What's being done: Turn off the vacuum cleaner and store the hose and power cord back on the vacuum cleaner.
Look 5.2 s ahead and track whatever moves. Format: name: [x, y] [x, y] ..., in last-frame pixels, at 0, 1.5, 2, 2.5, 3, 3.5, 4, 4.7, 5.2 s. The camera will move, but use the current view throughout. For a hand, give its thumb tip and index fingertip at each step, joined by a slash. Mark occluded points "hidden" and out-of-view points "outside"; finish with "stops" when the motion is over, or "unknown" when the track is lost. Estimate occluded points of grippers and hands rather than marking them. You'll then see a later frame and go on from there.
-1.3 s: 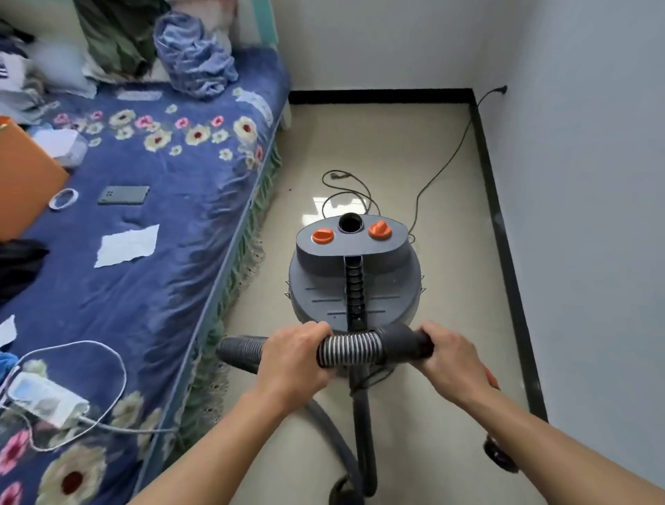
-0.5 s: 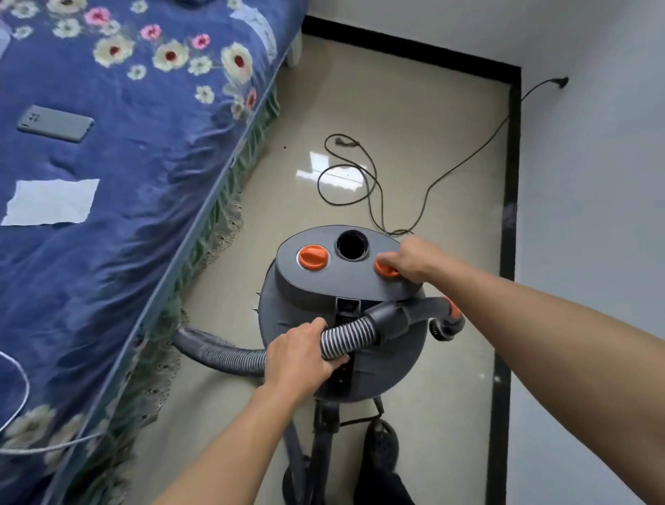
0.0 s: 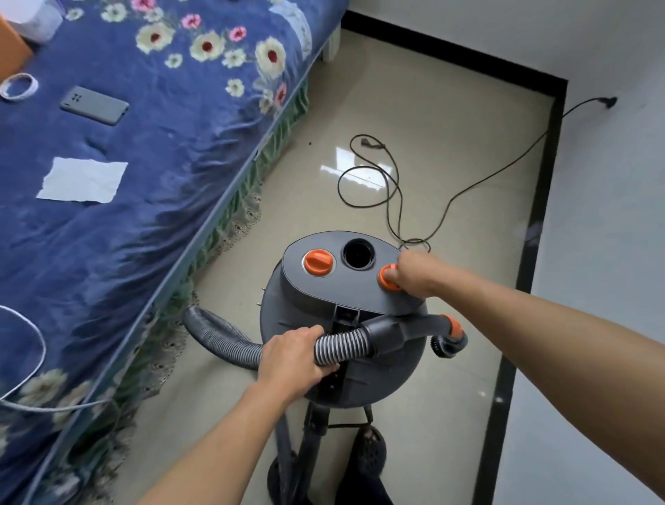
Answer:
grey ribbed vacuum hose: [324, 349] [323, 350] [318, 350] [338, 249] [400, 79] [453, 143] [414, 166] [314, 89] [366, 192]
left hand: [341, 359]/[321, 343] [341, 357]/[322, 338] [343, 358]/[318, 344] [275, 287]/[264, 275] [260, 296]/[249, 286] [337, 177]/[337, 156] [311, 231]/[301, 210] [234, 152]/[219, 139] [284, 244]/[276, 233]
right hand: [392, 270]/[407, 278] [320, 254]/[318, 252] [339, 306]/[345, 284] [412, 300]/[420, 256] [584, 160]/[587, 175] [550, 278]/[568, 272] [477, 217]/[487, 192] [403, 203]/[421, 169] [407, 207]/[423, 201]

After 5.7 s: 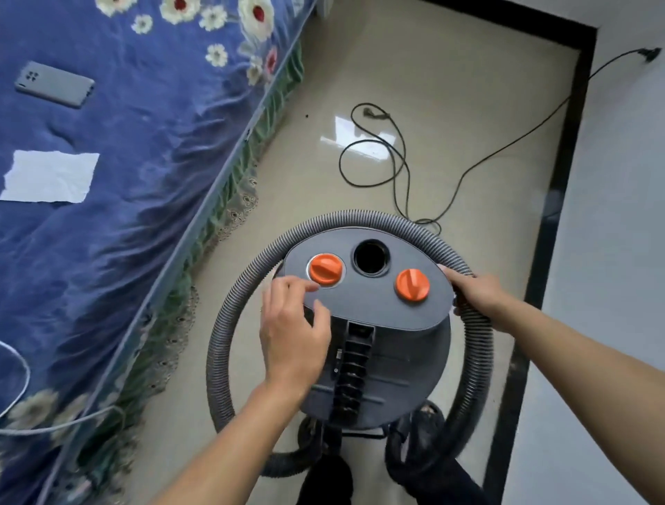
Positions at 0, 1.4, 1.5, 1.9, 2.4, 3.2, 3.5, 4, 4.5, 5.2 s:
grey ribbed vacuum hose: [359, 218] [455, 339] [459, 361] [377, 477] [269, 435] [309, 410] [308, 405] [449, 352] stops
left hand: [314, 302]/[315, 288] outside outside outside outside [280, 421]/[253, 398] [286, 402]/[256, 390] [366, 434]/[358, 397] [598, 229]/[557, 208] outside
right hand: [433, 269]/[445, 292] [432, 496]/[426, 485] [441, 491]/[436, 489] outside/[433, 493] outside [323, 496]/[331, 483] [326, 487]/[332, 472] outside/[520, 463] outside outside

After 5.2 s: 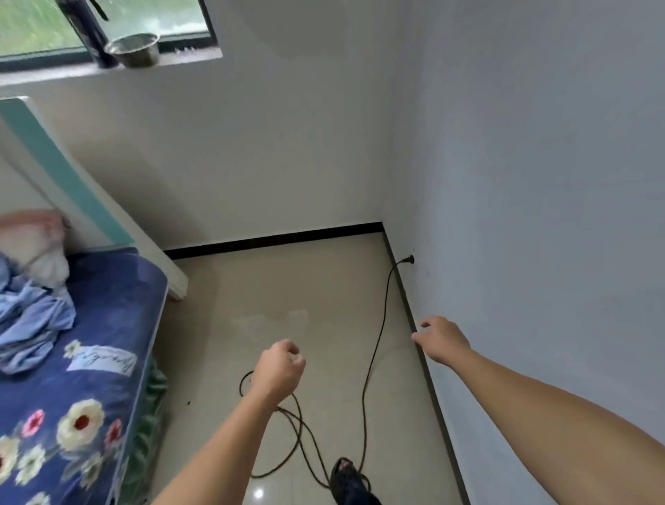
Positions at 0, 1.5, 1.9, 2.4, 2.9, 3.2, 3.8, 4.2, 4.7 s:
black power cord with plug: [362, 416] [362, 309] [365, 309] [357, 284] [366, 278] [351, 253] [339, 394] [364, 477] [391, 418]
left hand: [299, 356]/[299, 355] [324, 257]/[325, 257] [326, 246]/[327, 247] [320, 237]/[321, 239] [350, 247]/[355, 248] [363, 271]/[398, 278] [375, 316]/[365, 297] [400, 417]/[375, 423] [537, 504]/[521, 476]
right hand: [414, 333]/[422, 323] [405, 262]/[400, 263] [403, 263]/[400, 267] [366, 280]/[358, 283] [423, 257]/[412, 253] [446, 243]/[437, 234] outside outside [348, 401]/[333, 388]

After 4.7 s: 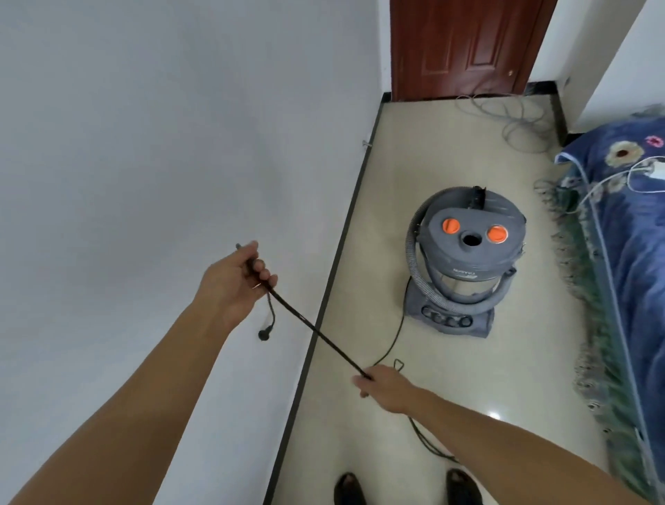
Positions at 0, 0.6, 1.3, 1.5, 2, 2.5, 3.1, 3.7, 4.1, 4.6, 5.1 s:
black power cord with plug: [317, 333] [366, 265] [367, 349] [353, 314] [347, 221] [365, 246] [400, 274] [330, 274] [405, 290] [309, 222] [320, 240]
left hand: [262, 249]/[260, 256] [277, 336]/[254, 344] [308, 287]/[316, 293] [359, 282]/[371, 292] [281, 195]/[270, 218] [352, 228]/[359, 240] [382, 206]/[370, 237] [328, 238]/[331, 251] [399, 258]/[405, 273] [255, 155]/[255, 182] [328, 211]/[328, 214]
right hand: [352, 379]/[361, 397] [535, 199]/[531, 211] [448, 293]/[454, 311] [418, 276]/[415, 293] [584, 350]/[586, 358] [510, 291]/[514, 297] [519, 256]/[533, 266] [481, 294]/[489, 303] [449, 244]/[460, 254] [548, 316]/[560, 330] [441, 242]/[454, 256]

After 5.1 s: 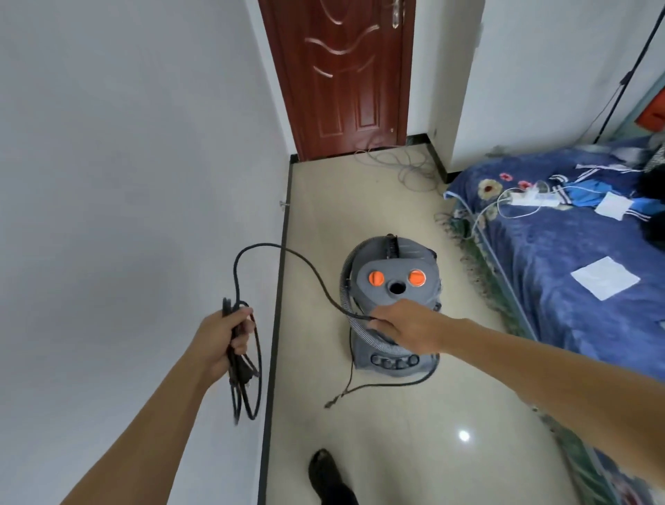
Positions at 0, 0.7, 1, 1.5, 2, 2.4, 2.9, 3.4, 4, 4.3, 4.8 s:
black power cord with plug: [246, 349] [258, 214] [243, 160] [282, 165] [334, 136] [350, 109] [369, 105] [377, 101] [373, 104] [383, 91] [384, 116]
left hand: [250, 312]/[250, 316] [227, 166]/[214, 183] [223, 126]/[220, 135] [291, 150]/[293, 155] [346, 127]/[338, 125] [357, 88]/[350, 93] [384, 104]/[380, 106] [397, 107]/[389, 103] [381, 88]/[377, 95] [379, 46]/[383, 51] [379, 113]/[383, 105]
right hand: [367, 321]/[383, 330] [367, 226]/[371, 229] [386, 216]/[383, 237] [340, 169]/[335, 174] [352, 136]/[363, 139] [414, 184]/[406, 188] [400, 107]/[392, 128] [397, 106]/[390, 114] [381, 122]/[380, 132] [371, 183]/[361, 184] [359, 165]/[365, 180]

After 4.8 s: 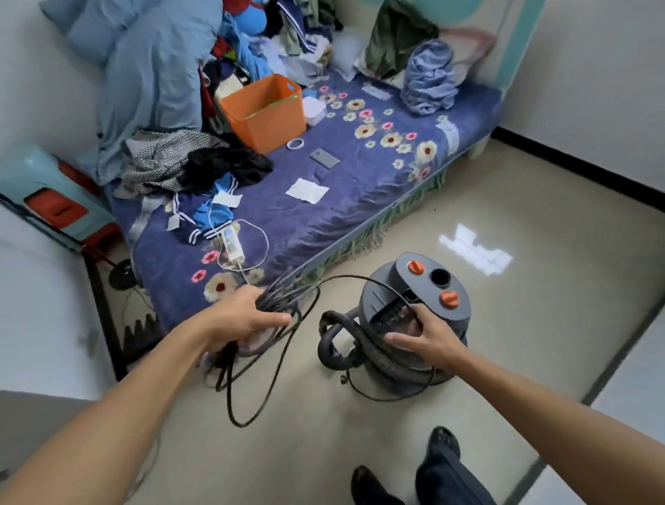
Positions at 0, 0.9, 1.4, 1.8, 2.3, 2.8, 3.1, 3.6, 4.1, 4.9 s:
grey ribbed vacuum hose: [382, 362] [382, 362] [382, 362] [341, 362] [302, 359] [238, 438] [204, 486] [131, 504] [100, 480] [112, 362]
black power cord with plug: [265, 338] [442, 264] [410, 293] [407, 289] [362, 310] [276, 363] [217, 400] [134, 431] [95, 429] [68, 385]
left hand: [293, 322]/[274, 319] [422, 238]/[413, 237] [380, 288]/[377, 285] [402, 309]/[395, 294] [341, 324]/[342, 301] [259, 382]/[257, 376] [206, 418]/[215, 431] [120, 428]/[104, 452] [86, 417]/[71, 443] [71, 356]/[61, 365]
right hand: [386, 335]/[400, 318] [477, 272]/[484, 271] [440, 279]/[448, 273] [423, 273]/[438, 267] [387, 302]/[407, 296] [300, 354]/[322, 339] [251, 386]/[276, 373] [171, 394]/[192, 387] [119, 373]/[147, 368] [113, 354]/[133, 349]

